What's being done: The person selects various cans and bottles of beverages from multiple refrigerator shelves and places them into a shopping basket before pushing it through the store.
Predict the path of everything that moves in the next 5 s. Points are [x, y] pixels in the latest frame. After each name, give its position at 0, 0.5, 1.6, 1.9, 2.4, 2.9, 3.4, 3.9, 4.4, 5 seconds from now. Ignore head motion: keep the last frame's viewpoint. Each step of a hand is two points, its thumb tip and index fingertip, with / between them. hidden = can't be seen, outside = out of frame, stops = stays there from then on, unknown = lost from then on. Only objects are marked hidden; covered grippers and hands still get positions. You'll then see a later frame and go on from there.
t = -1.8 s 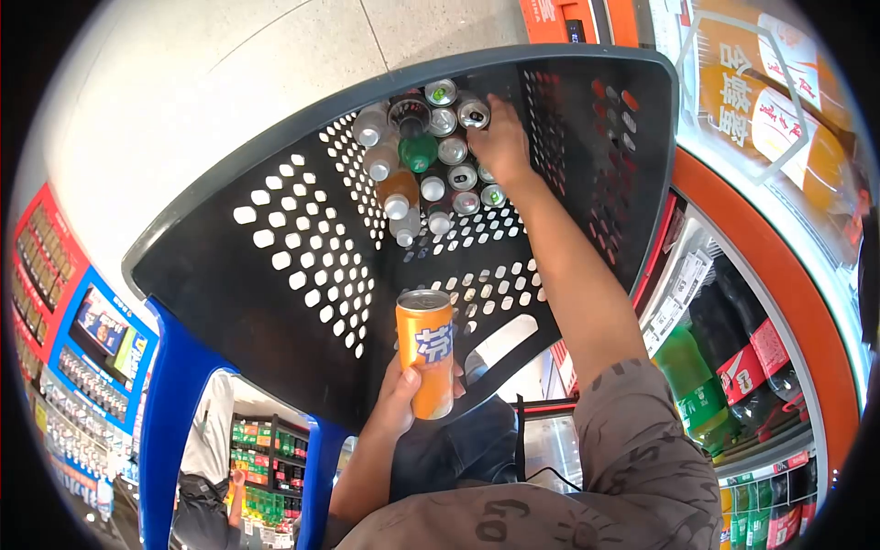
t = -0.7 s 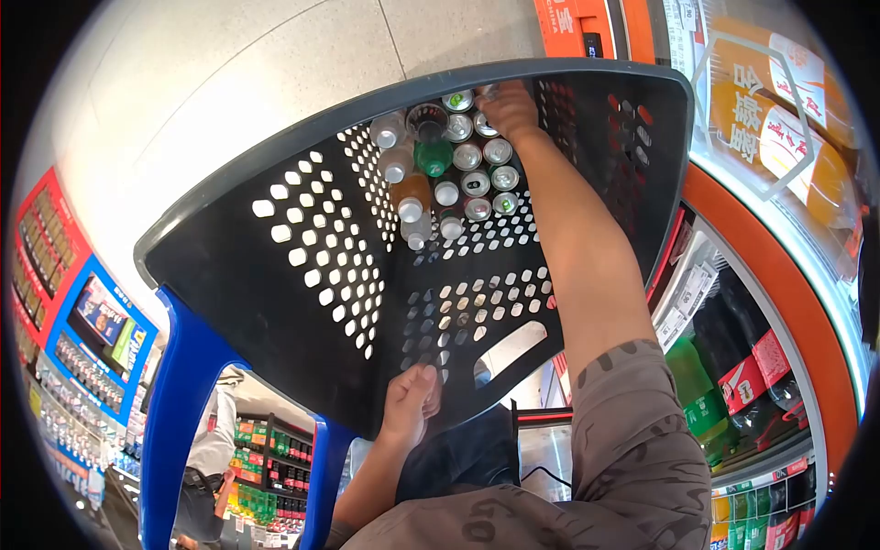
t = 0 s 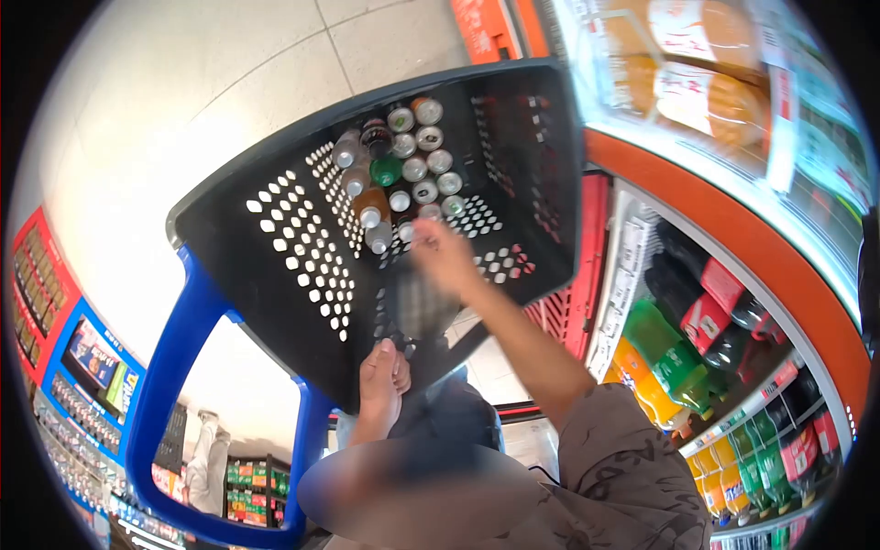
orange juice bottle with orange cap: hidden hidden [687, 512] [687, 512] [687, 512] [686, 511] outside outside outside outside
left hand: [386, 339]/[390, 371] [553, 536]/[559, 504] [638, 530]/[636, 537] outside/[644, 545] [659, 549]/outside outside outside outside outside outside
right hand: [414, 245]/[416, 226] outside outside [648, 548]/[655, 544] [670, 523]/[673, 519] [697, 510]/[693, 507] outside outside outside outside

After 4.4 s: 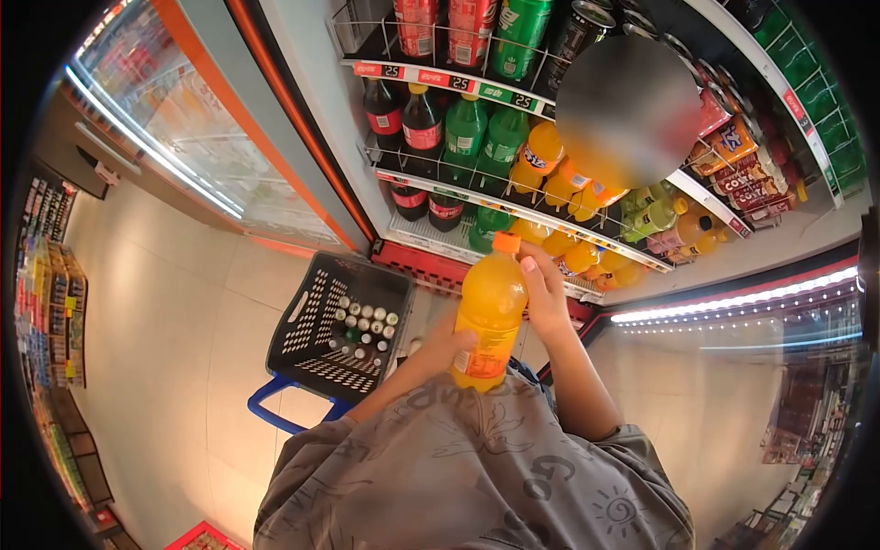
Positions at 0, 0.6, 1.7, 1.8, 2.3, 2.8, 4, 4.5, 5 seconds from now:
orange juice bottle with orange cap: [490, 313] [508, 320] [565, 313] [566, 310] [549, 296] [459, 294] [384, 303] [341, 300] [341, 300]
Coca-Cola bottle with yellow cap: [421, 126] [421, 126] [427, 130] [428, 134] [365, 205] [364, 364] [330, 336] [324, 325] [319, 300]
left hand: [476, 333]/[489, 304] [490, 330]/[513, 314] [439, 104]/[426, 92] [432, 116]/[422, 102] [345, 228]/[333, 208] [371, 376]/[360, 374] [359, 350]/[348, 343] [355, 337]/[346, 331] [354, 307]/[338, 299]
right hand: [520, 259]/[511, 242] [547, 272]/[510, 262] [579, 289]/[576, 272] [580, 287]/[577, 270] [548, 294]/[559, 272] [467, 291]/[470, 274] [390, 305]/[392, 300] [344, 329]/[341, 322] [343, 305]/[331, 296]

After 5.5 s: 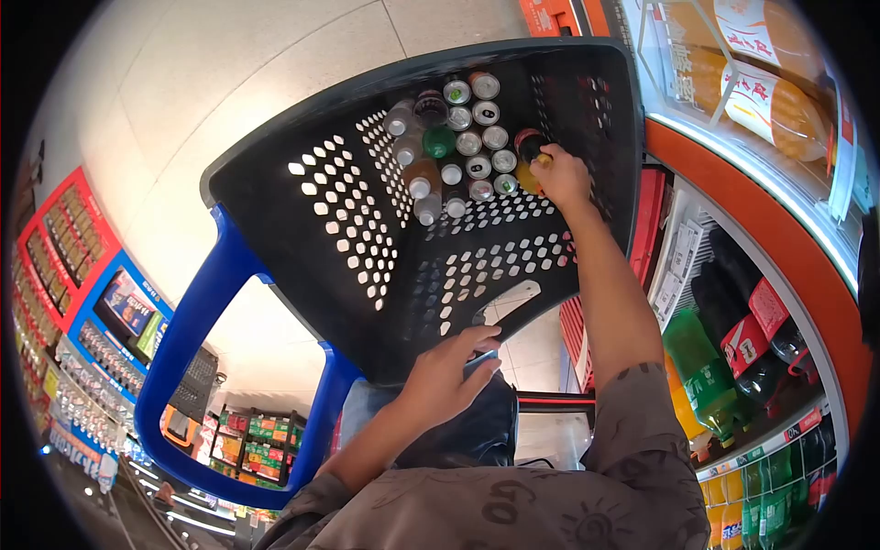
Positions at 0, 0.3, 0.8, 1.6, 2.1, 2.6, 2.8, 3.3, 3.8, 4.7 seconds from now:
Coca-Cola bottle with yellow cap: [531, 146] [527, 143] [533, 220] stops
black shopping basket with blue handle: [433, 206] [433, 206] [433, 206] [426, 194] [378, 211] [374, 133] [373, 81] outside outside outside
left hand: [494, 364]/[493, 328] [493, 370]/[495, 338] [416, 547]/[420, 541] [271, 477]/[255, 463] [345, 526]/[332, 517] outside/[342, 534] outside/[328, 538] unknown
right hand: [535, 164]/[545, 148] [529, 162]/[543, 147] [335, 441]/[312, 410] [313, 511]/[277, 475] [386, 528]/[347, 516] [462, 532]/[459, 537] [556, 535]/[569, 537] [583, 511]/[598, 501] outside/[606, 549] outside

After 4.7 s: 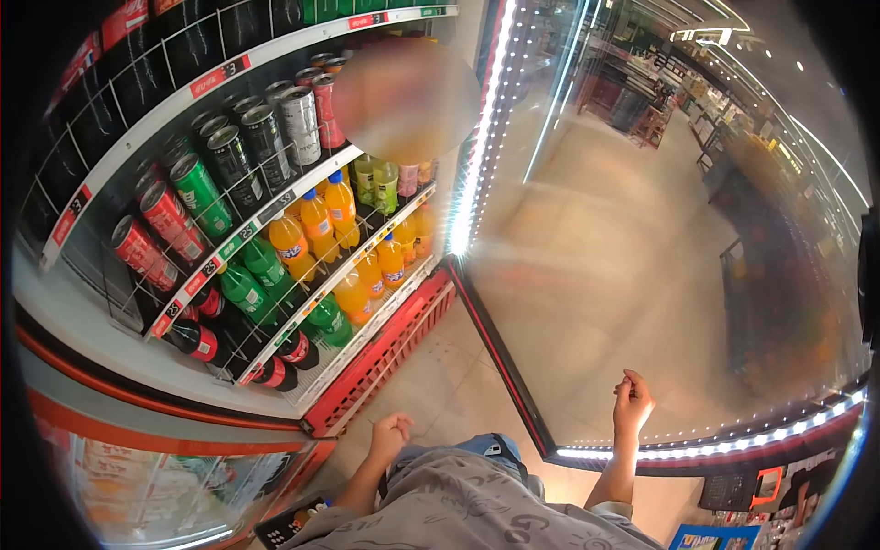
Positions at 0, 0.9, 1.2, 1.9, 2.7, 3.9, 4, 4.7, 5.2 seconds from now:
black shopping basket with blue handle: [291, 525] [291, 525] [291, 525] [291, 525] [291, 525] [327, 549] [327, 549] outside outside
red-framed glass fridge door: [660, 268] [733, 360] [735, 400] outside outside [159, 548] stops
left hand: [398, 434]/[413, 425] [505, 490]/[509, 505] [491, 530]/[500, 540] outside outside outside outside outside outside
right hand: [628, 379]/[626, 373] [604, 511]/[601, 504] [589, 539]/[584, 535] outside outside outside outside outside outside

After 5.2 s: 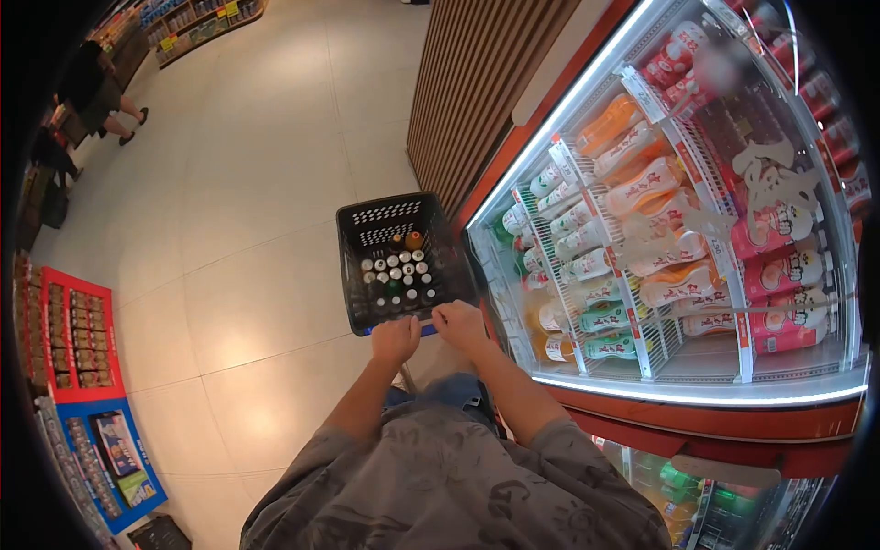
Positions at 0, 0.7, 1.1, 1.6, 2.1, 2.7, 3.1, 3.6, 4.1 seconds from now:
black shopping basket with blue handle: [400, 267] [392, 221] [390, 202] [386, 186] [367, 187] stops
orange-framed glass fridge door: [674, 234] [674, 234] [674, 234] [694, 231] [714, 232] [710, 210] [709, 207] [708, 212] [731, 215]
left hand: [416, 319]/[409, 329] [387, 226]/[383, 238] [382, 193]/[377, 206] [426, 143]/[426, 138] [568, 76]/[561, 55] [559, 77]/[562, 53] [559, 76]/[565, 61] [530, 58]/[541, 60] [475, 37]/[493, 41]
right hand: [435, 315]/[437, 316] [415, 223]/[416, 224] [415, 192]/[415, 189] [526, 87]/[538, 87] [532, 85]/[551, 81] [527, 82]/[546, 76] [527, 88]/[545, 86] [504, 85]/[519, 87] [455, 85]/[467, 86]

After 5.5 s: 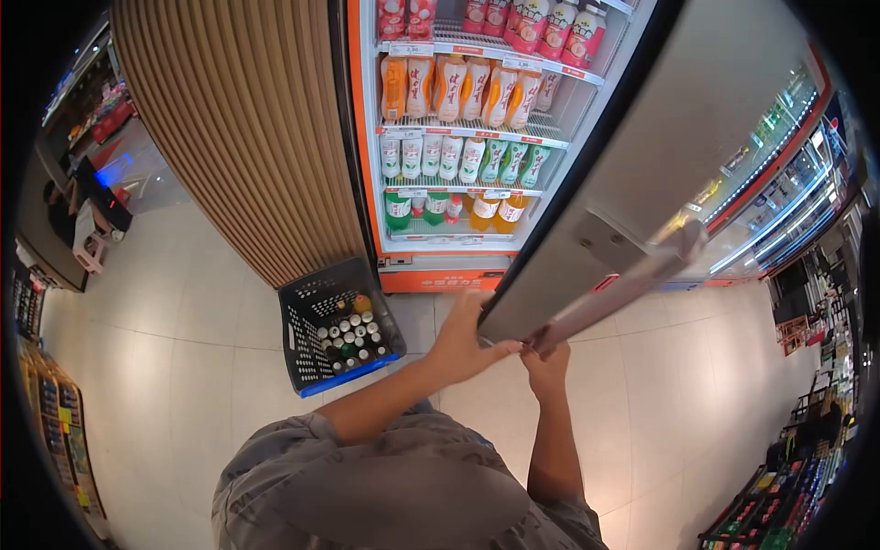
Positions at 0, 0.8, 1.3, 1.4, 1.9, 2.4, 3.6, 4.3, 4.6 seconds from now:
black shopping basket with blue handle: [338, 327] [338, 327] [338, 327] [338, 327] [338, 327] [338, 327] [353, 319] [386, 269] [386, 269]
orange-framed glass fridge door: [660, 192] [694, 226] [588, 145] stops
left hand: [516, 349]/[498, 297] [595, 406]/[615, 370] [506, 278]/[507, 276] [505, 262]/[505, 260] [421, 270]/[411, 266] [333, 375]/[310, 401] [311, 379]/[284, 378] [464, 231]/[464, 235] [452, 239]/[457, 247]
right hand: [521, 345]/[532, 331] [575, 367]/[580, 355] [606, 339]/[607, 336] [596, 307]/[596, 306] [486, 225]/[483, 222] [411, 299]/[400, 297] [419, 283]/[411, 281] [492, 176]/[484, 170] [546, 80]/[546, 73]

